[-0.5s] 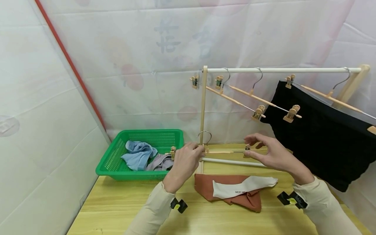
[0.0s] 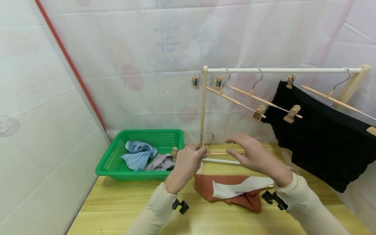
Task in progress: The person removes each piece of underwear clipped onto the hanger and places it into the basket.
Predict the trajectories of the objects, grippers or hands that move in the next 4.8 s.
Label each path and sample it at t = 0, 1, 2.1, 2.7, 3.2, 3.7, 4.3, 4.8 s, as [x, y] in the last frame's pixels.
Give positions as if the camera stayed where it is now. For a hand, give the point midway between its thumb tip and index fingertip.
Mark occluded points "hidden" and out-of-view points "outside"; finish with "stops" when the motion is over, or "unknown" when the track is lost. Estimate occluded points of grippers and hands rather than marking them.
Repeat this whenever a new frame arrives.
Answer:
wooden clip hanger: [210, 153] [215, 156] [260, 157] [274, 157] [276, 157] [278, 157] [275, 158] [269, 158]
rust and white underwear: [233, 190] [233, 190] [233, 190] [241, 189] [242, 193] [236, 190] [230, 174] [219, 162]
left hand: [210, 155] [214, 158] [242, 184] [251, 195] [244, 199] [243, 189] [235, 173] [225, 162]
right hand: [230, 149] [220, 159] [264, 160] [279, 160] [281, 159] [284, 160] [281, 160] [274, 161]

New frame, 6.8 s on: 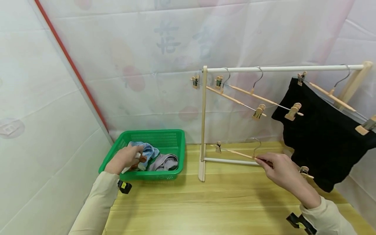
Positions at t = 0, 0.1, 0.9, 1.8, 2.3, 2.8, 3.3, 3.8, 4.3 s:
wooden clip hanger: [254, 158] [254, 158] [250, 156] [253, 155] [255, 155] [263, 155] [271, 154] [285, 142] [299, 112]
rust and white underwear: [139, 161] [138, 163] [138, 164] [127, 166] stops
left hand: [140, 160] [138, 162] [141, 169] [166, 141] [195, 124] [209, 111] stops
right hand: [260, 162] [259, 162] [256, 160] [258, 159] [261, 158] [269, 158] [277, 156] [292, 143] [305, 113]

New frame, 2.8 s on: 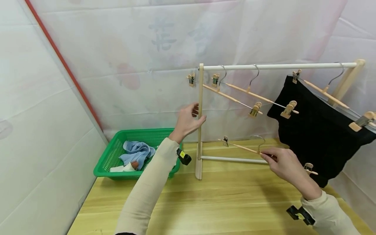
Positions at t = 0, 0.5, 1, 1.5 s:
wooden clip hanger: [260, 153] [267, 151] [281, 139] [295, 110]
right hand: [265, 156] [273, 154] [287, 141] [301, 110]

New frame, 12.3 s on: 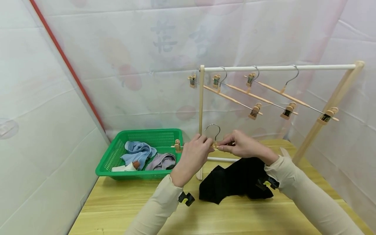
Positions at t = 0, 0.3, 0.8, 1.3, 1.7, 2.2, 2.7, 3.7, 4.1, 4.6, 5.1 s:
wooden clip hanger: [216, 146] [214, 147] [210, 145] [209, 146] [209, 148] [210, 147] [210, 145] [214, 147] [215, 147] [218, 148] [229, 146]
left hand: [215, 149] [214, 149] [212, 147] [210, 147] [210, 148] [211, 148] [211, 147] [214, 149] [215, 150] [218, 151] [225, 154]
right hand: [220, 150] [219, 151] [237, 138] [249, 143] [250, 147] [251, 146] [249, 142] [220, 148] [219, 152] [223, 153] [233, 153]

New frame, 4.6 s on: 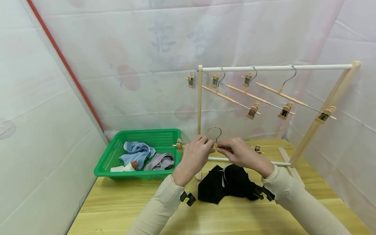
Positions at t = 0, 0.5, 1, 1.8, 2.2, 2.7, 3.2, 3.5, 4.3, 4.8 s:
wooden clip hanger: [216, 148] [227, 146] [247, 150] [279, 156] [294, 158] [303, 157] [310, 158] [310, 158] [300, 157] [293, 157]
black underwear: [229, 183] [229, 183] [229, 183] [235, 184] [235, 184] [236, 189] [235, 191] [232, 184] [213, 159] [190, 144]
left hand: [216, 150] [223, 153] [230, 169] [239, 176] [240, 185] [232, 190] [226, 182] [225, 176] [209, 154] [184, 139]
right hand: [221, 153] [231, 153] [250, 153] [284, 160] [298, 160] [308, 161] [314, 161] [314, 161] [305, 160] [297, 161]

